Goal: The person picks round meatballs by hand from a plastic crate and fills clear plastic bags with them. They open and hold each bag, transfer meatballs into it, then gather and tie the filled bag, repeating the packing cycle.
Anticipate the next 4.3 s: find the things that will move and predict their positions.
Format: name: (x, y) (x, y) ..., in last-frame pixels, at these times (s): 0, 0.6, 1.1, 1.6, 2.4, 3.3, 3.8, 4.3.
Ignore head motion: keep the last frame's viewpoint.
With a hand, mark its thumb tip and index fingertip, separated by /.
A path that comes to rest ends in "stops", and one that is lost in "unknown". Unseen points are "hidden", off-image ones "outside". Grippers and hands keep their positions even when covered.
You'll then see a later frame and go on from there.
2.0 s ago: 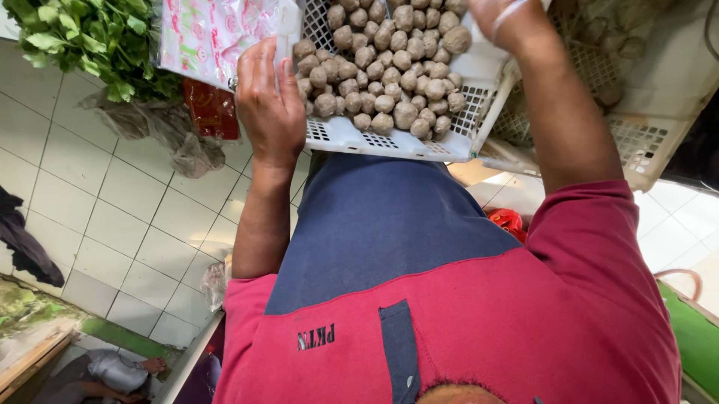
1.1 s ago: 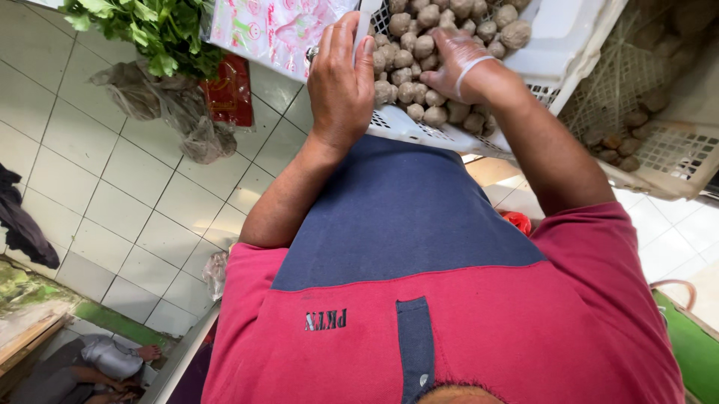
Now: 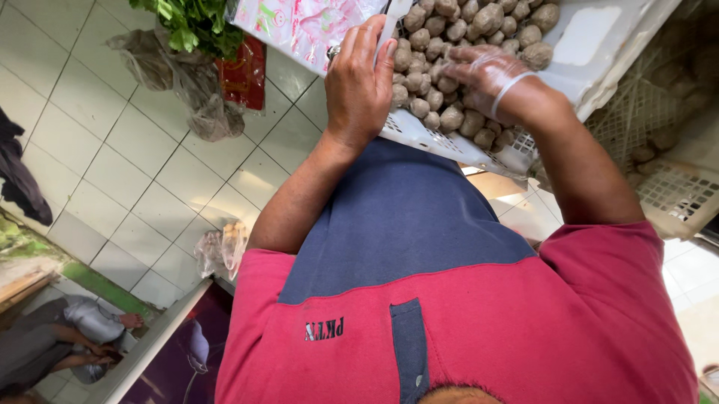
round gray meatball: hidden (453, 31) hidden hidden (436, 91) (404, 78) (626, 130) hidden
left hand: (389, 42)/(383, 16) (389, 38)/(383, 14) (386, 42)/(381, 22) (376, 50)/(373, 47) (370, 50)/(366, 55) (377, 43)/(373, 45) (378, 38)/(374, 21) (368, 40)/(365, 28)
right hand: (470, 86)/(441, 63) (451, 27)/(431, 6) (465, 57)/(455, 21) (480, 143)/(468, 113) (456, 62)/(428, 63) (393, 92)/(384, 72) (685, 93)/(656, 95) (651, 68)/(628, 63)

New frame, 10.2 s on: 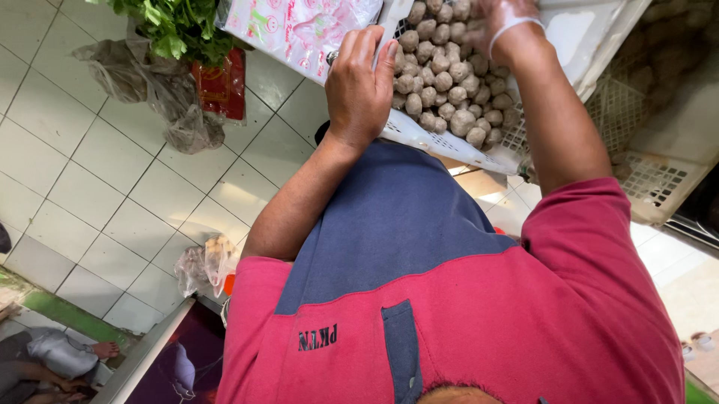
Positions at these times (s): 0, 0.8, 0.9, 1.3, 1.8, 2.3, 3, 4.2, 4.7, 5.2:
clear plastic bag with pink print: hidden hidden hidden hidden hidden hidden hidden outside outside (319, 12)
left hand: (391, 43)/(382, 31) (385, 46)/(380, 36) (385, 45)/(379, 36) (374, 45)/(368, 37) (369, 43)/(361, 37) (320, 44)/(313, 29) outside (339, 13)/(342, 3) outside outside
right hand: (463, 30)/(477, 11) (480, 30)/(482, 39) (480, 37)/(484, 42) (431, 87)/(416, 76) (467, 122)/(472, 100) (480, 112)/(491, 98) (494, 94)/(513, 87) (508, 95)/(522, 91) (499, 101)/(510, 98) (493, 105)/(508, 101)

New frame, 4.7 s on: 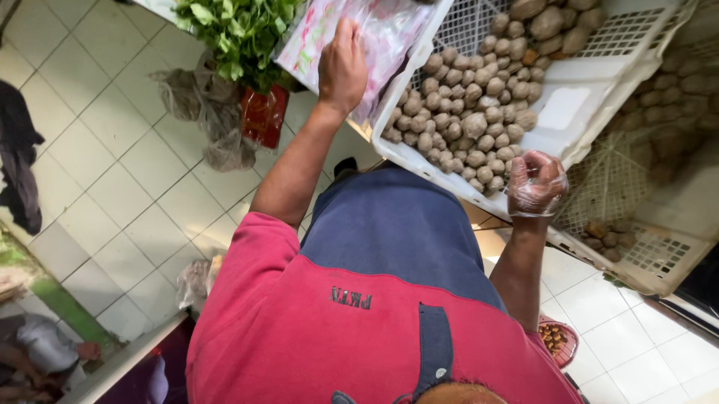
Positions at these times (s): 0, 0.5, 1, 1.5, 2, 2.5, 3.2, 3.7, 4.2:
clear plastic bag with pink print: (357, 50) (366, 60) (420, 121) (401, 163) (432, 198) (406, 221) (350, 251) (353, 216) (289, 176)
left hand: (361, 29)/(359, 30) (351, 36)/(355, 25) (449, 183)/(459, 180) (364, 113)/(354, 82) (357, 85)/(344, 45) (372, 198)/(386, 191) (298, 199)/(315, 196) (306, 214)/(310, 197) (275, 210)/(262, 186)
right hand: (516, 159)/(526, 157) (510, 161)/(524, 159) (444, 175)/(437, 149) (455, 177)/(451, 168) (509, 205)/(507, 200) (465, 231)/(473, 219) (402, 292)/(402, 267) (436, 236)/(437, 213) (509, 132)/(521, 126)

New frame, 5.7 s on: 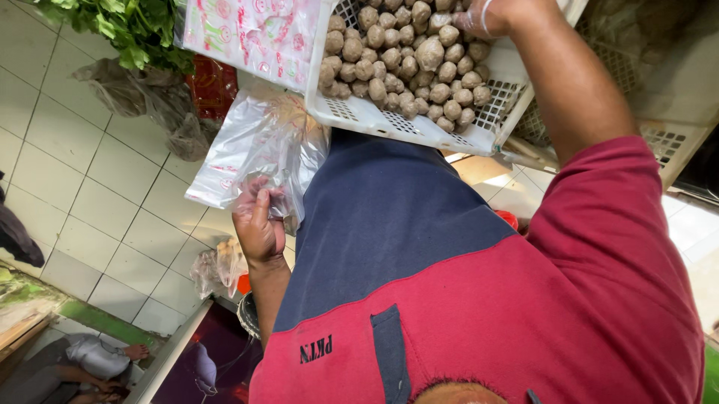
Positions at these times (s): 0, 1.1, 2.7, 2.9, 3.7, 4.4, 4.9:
clear plastic bag with pink print: (261, 151) (271, 147) (261, 149) (264, 155) (266, 147) (271, 174) (280, 168)
left hand: (265, 191)/(264, 178) (286, 181)/(288, 176) (289, 189)/(290, 180) (291, 191)/(287, 182) (301, 180)/(309, 172) (246, 210)/(246, 201) (273, 203)/(271, 189)
right hand: (452, 11)/(479, 11) outside/(457, 3) unknown

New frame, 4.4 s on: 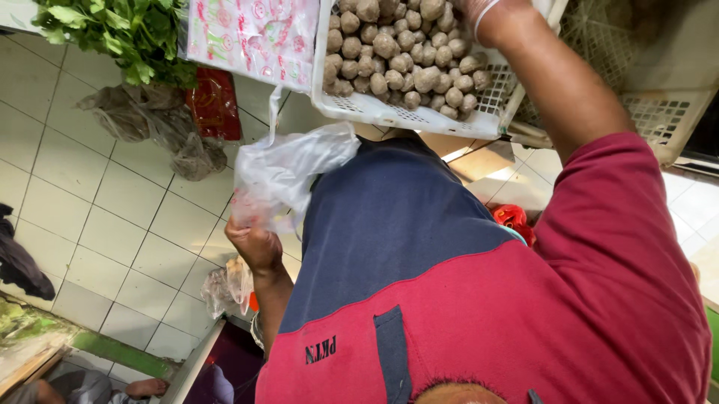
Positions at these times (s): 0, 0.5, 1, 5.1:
clear plastic bag with pink print: (286, 168) (295, 162) (304, 149) (315, 143)
left hand: (264, 206)/(263, 197) (290, 197)/(287, 183) (283, 171)/(291, 159) (326, 147)/(332, 165)
right hand: (464, 26)/(466, 20) (460, 21)/(461, 14) outside unknown

